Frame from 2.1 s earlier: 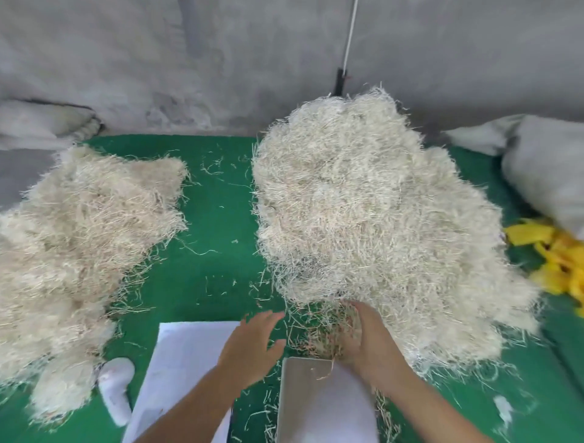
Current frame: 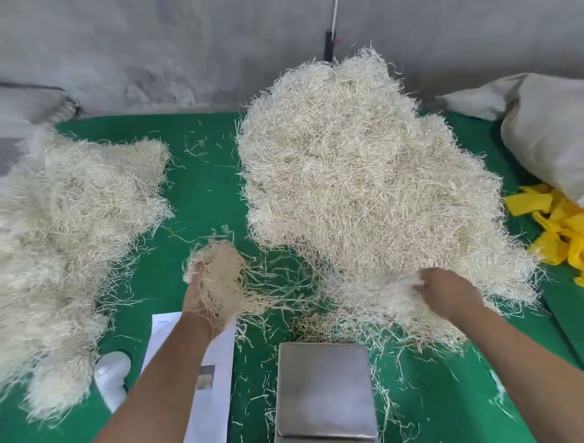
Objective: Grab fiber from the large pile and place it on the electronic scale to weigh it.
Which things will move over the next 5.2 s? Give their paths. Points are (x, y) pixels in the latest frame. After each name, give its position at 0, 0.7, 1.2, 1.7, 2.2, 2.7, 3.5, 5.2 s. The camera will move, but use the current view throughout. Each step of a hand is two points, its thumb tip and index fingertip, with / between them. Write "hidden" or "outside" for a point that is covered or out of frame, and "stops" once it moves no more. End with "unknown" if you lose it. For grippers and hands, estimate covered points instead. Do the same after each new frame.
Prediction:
pale fiber bundle: (222, 281) (341, 325) (326, 390) (326, 403) (328, 413) (328, 413) (324, 386) (300, 317)
right hand: (415, 283)/(420, 281) (336, 319)/(332, 306) (313, 376)/(332, 324) (354, 386)/(366, 342) (328, 417)/(340, 350) (339, 413)/(350, 351) (318, 354)/(318, 333) (293, 294)/(289, 304)

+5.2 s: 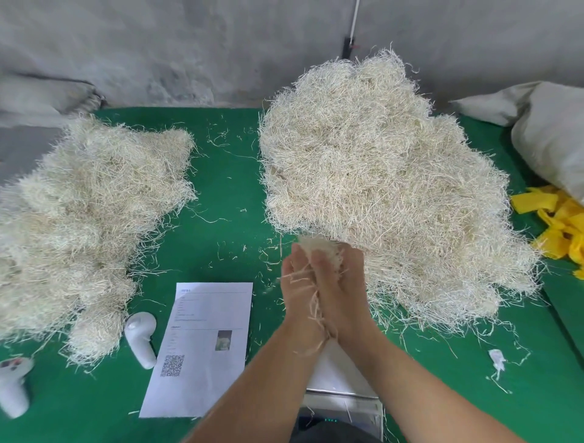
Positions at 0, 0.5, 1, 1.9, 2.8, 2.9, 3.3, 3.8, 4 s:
pale fiber bundle: (320, 269) (338, 284) (344, 280) (337, 275) (333, 283) (332, 281) (332, 253) (340, 263) (337, 270)
left hand: (310, 251)/(317, 249) (324, 258)/(327, 265) (324, 257)/(332, 265) (324, 237)/(315, 244) (325, 265)/(335, 266) (324, 253)/(337, 267) (316, 237)/(327, 243) (321, 226)/(330, 241) (330, 225)/(333, 234)
right hand: (316, 249)/(311, 259) (349, 244)/(338, 256) (343, 258)/(355, 256) (341, 252)/(351, 240) (316, 257)/(317, 273) (323, 242)/(330, 274) (333, 255)/(333, 245) (357, 221)/(354, 251) (335, 231)/(338, 258)

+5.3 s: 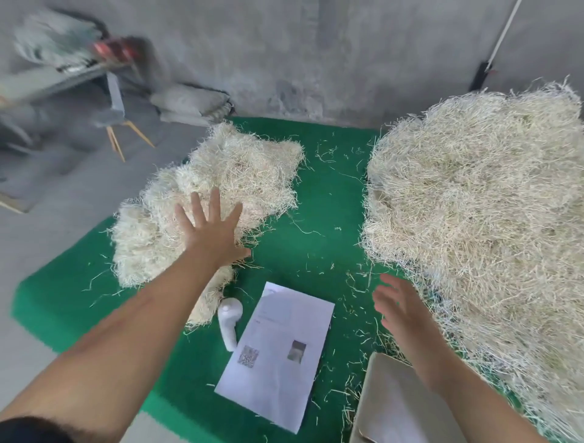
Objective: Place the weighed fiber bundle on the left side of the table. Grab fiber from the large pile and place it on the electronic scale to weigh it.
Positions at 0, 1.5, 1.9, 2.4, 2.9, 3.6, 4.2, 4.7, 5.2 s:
pale fiber bundle: hidden (499, 338) (465, 343) (468, 352) (483, 360) (438, 321) (365, 299) (481, 346) (452, 335)
left hand: (253, 249)/(237, 198) (498, 325)/(508, 319) (448, 318)/(457, 325) (456, 327)/(458, 329) (478, 318)/(466, 316) (425, 308)/(416, 286) (358, 279)/(356, 279) (486, 338)/(487, 293) (429, 325)/(420, 314)
right hand: (373, 290)/(378, 272) (499, 347)/(520, 333) (514, 411)/(558, 364) (542, 379)/(558, 383) (507, 364)/(505, 327) (515, 341)/(507, 312) (560, 371)/(562, 342) (517, 353)/(505, 316) (542, 348)/(526, 322)

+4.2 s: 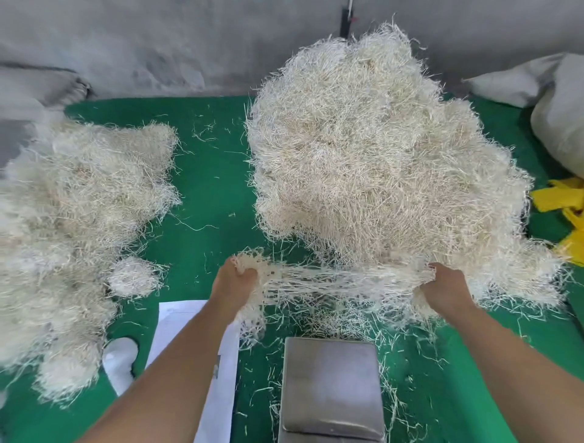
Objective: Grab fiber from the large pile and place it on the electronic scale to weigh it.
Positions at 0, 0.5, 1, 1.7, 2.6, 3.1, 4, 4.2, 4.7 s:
pale fiber bundle: (265, 288) (370, 299) (347, 296) (282, 289) (332, 288) (340, 304) (290, 318) (268, 306) (297, 290)
left hand: (251, 272)/(249, 271) (372, 292)/(366, 248) (325, 295)/(315, 288) (270, 276)/(257, 261) (307, 243)/(325, 259) (346, 318)/(329, 256) (296, 300)/(291, 313) (272, 282)/(267, 296) (285, 260)/(294, 267)
right hand: (433, 292)/(432, 266) (398, 294)/(385, 263) (416, 281)/(403, 261) (426, 296)/(427, 293) (360, 295)/(361, 280) (359, 303)/(362, 270) (418, 285)/(421, 280) (419, 292)/(426, 282) (351, 295)/(367, 240)

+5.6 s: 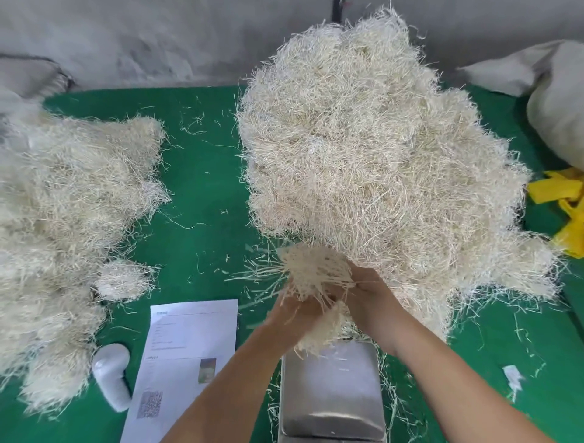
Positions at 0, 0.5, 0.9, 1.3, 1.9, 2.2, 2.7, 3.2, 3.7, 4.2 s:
pale fiber bundle: (318, 290) (278, 289) (310, 279) (333, 310) (329, 383) (325, 391) (329, 424) (329, 424) (320, 398) (338, 363)
left hand: (295, 297)/(304, 302) (258, 252)/(266, 262) (287, 262)/(326, 274) (294, 305)/(280, 293) (315, 354)/(320, 356) (296, 359)/(284, 333) outside/(322, 368) outside/(321, 369) (315, 353)/(308, 339) (330, 320)/(345, 314)
right hand: (325, 278)/(305, 272) (343, 299)/(344, 304) (321, 281)/(316, 270) (360, 309)/(379, 292) (343, 364)/(357, 328) (340, 385)/(354, 338) (333, 419)/(348, 352) (336, 426)/(351, 358) (308, 384)/(325, 339) (331, 324)/(318, 328)

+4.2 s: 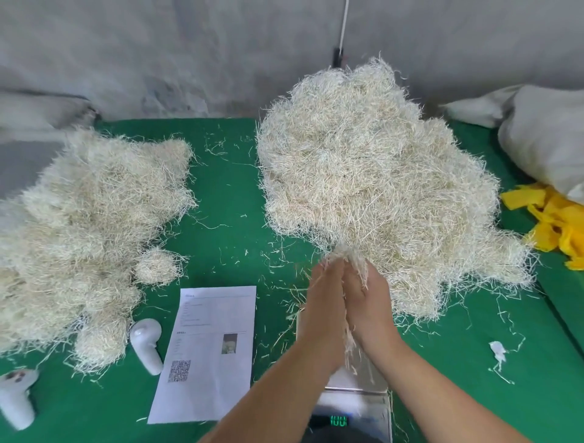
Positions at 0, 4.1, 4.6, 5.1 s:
pale fiber bundle: (348, 288) (329, 276) (325, 280) (342, 279)
right hand: (341, 264)/(331, 271) (330, 243)/(317, 248) (323, 259)/(330, 227) (346, 237)/(331, 248)

